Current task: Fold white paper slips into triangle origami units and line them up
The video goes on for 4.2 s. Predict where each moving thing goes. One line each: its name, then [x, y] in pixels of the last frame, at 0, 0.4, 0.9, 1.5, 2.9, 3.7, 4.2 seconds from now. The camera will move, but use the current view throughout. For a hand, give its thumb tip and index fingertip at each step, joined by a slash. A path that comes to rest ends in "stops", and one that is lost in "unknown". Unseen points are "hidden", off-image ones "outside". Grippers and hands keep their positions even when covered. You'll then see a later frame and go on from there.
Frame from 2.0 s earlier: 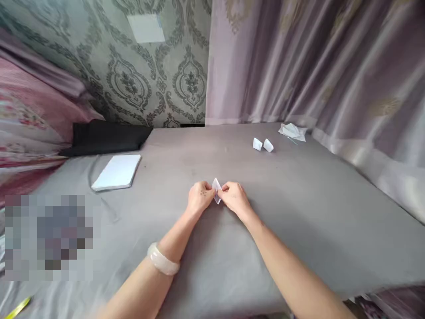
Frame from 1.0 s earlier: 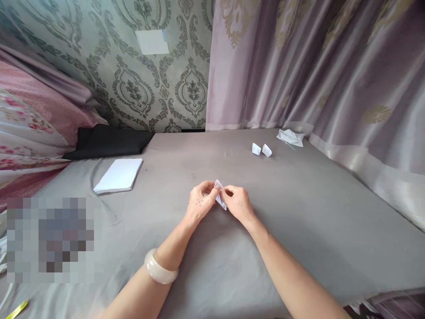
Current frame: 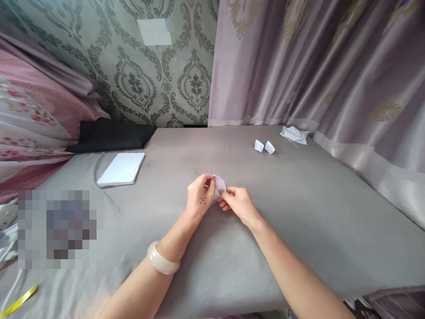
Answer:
folded white origami unit: [220, 185] [219, 187] [212, 183] [212, 183] [214, 183] [249, 144] [251, 146]
right hand: [218, 190]/[217, 196] [217, 194]/[219, 201] [217, 198]/[213, 191] [215, 198]/[207, 197] [217, 193]/[209, 193] [253, 152]/[247, 149] [237, 176]/[232, 174]

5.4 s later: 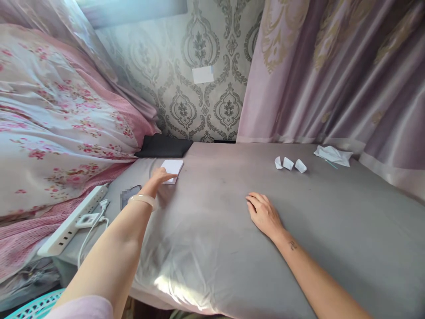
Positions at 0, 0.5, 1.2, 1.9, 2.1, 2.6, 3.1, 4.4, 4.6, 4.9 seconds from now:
white paper slip: [171, 169] [172, 169] [206, 164] [250, 194] [248, 193] [257, 180] [247, 180] [242, 200] [244, 198] [244, 196]
left hand: [176, 175]/[167, 174] [176, 175]/[167, 172] [196, 160]/[196, 155] [239, 191]/[237, 188] [238, 191]/[235, 191] [238, 188]/[236, 189] [238, 190]/[237, 189] [218, 192]/[223, 187] [221, 201]/[235, 199] [223, 208]/[235, 206]
right hand: [250, 202]/[244, 198] [250, 203]/[245, 199] [251, 202]/[244, 197] [259, 194]/[255, 197] [259, 194]/[255, 197] [260, 194]/[263, 193] [262, 190]/[262, 193] [258, 211]/[240, 206] [259, 212]/[242, 204] [257, 212]/[244, 208]

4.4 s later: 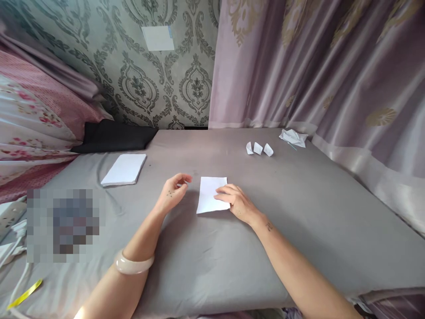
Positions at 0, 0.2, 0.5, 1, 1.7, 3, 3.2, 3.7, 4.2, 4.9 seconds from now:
left hand: [187, 187]/[193, 181] [192, 197]/[207, 192] [195, 203]/[208, 199] [205, 190]/[202, 198] [203, 190]/[200, 197] [204, 189]/[200, 197] [204, 189]/[200, 197] [203, 189]/[200, 188] [211, 191]/[208, 192] [205, 195]/[207, 189]
right hand: [230, 200]/[213, 198] [231, 201]/[215, 195] [230, 201]/[217, 200] [226, 190]/[228, 198] [228, 190]/[231, 198] [227, 189]/[231, 198] [227, 189]/[231, 197] [226, 190]/[220, 189] [220, 191]/[220, 193] [212, 195]/[220, 190]

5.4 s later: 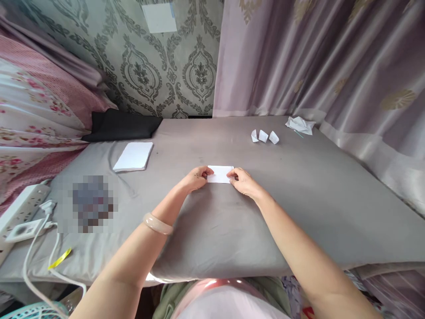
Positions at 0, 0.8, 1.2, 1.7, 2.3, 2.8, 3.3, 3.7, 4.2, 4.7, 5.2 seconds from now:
left hand: [205, 183]/[213, 175] [207, 182]/[213, 175] [203, 177]/[210, 172] [209, 178]/[219, 167] [214, 180]/[221, 176] [214, 186]/[222, 184] [217, 176]/[216, 180] [216, 173]/[215, 180] stops
right hand: [232, 180]/[227, 177] [234, 181]/[229, 178] [228, 174]/[226, 166] [232, 173]/[233, 177] [229, 186]/[224, 170] [235, 187]/[221, 180] [229, 173]/[229, 180] [228, 171]/[233, 180] stops

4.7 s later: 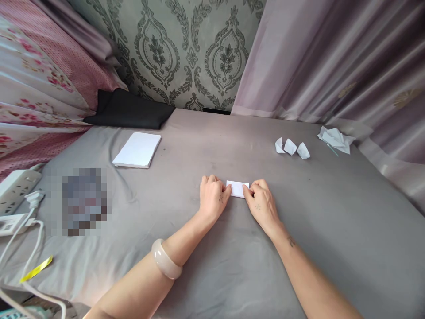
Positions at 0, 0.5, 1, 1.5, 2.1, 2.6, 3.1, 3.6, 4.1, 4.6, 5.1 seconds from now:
white paper slip: [237, 189] [237, 189] [237, 189] [241, 190] [234, 189] [233, 189] [234, 189] [235, 190] [234, 189] [238, 178] [231, 177]
left hand: [229, 185]/[225, 196] [228, 186]/[223, 196] [228, 186]/[223, 192] [228, 188]/[233, 187] [228, 193]/[233, 187] [220, 193]/[233, 186] [229, 193]/[232, 186] [227, 195]/[232, 186] [230, 195]/[225, 183] [229, 181]/[231, 182] [224, 181]/[229, 177]
right hand: [244, 186]/[248, 197] [244, 186]/[249, 197] [244, 187]/[249, 197] [250, 187]/[246, 186] [237, 193]/[237, 192] [228, 195]/[237, 189] [232, 197]/[238, 188] [240, 200]/[241, 191] [244, 195]/[247, 179] [250, 188]/[248, 186] [239, 191]/[229, 187]

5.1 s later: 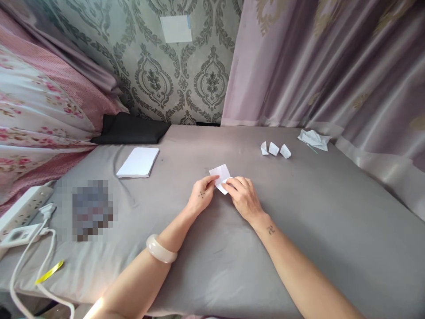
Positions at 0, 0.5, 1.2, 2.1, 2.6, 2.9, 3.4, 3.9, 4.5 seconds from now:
left hand: [215, 181]/[220, 178] [208, 191]/[214, 183] [211, 188]/[214, 190] [212, 186]/[211, 190] [211, 186]/[211, 190] [211, 185]/[211, 190] [213, 186]/[211, 190] [210, 186]/[217, 184] [212, 186]/[218, 185]
right hand: [229, 188]/[220, 186] [228, 194]/[220, 192] [227, 187]/[225, 191] [225, 184]/[227, 189] [226, 184]/[227, 189] [226, 184]/[227, 189] [226, 183]/[227, 189] [226, 185]/[230, 188] [227, 188]/[219, 186]

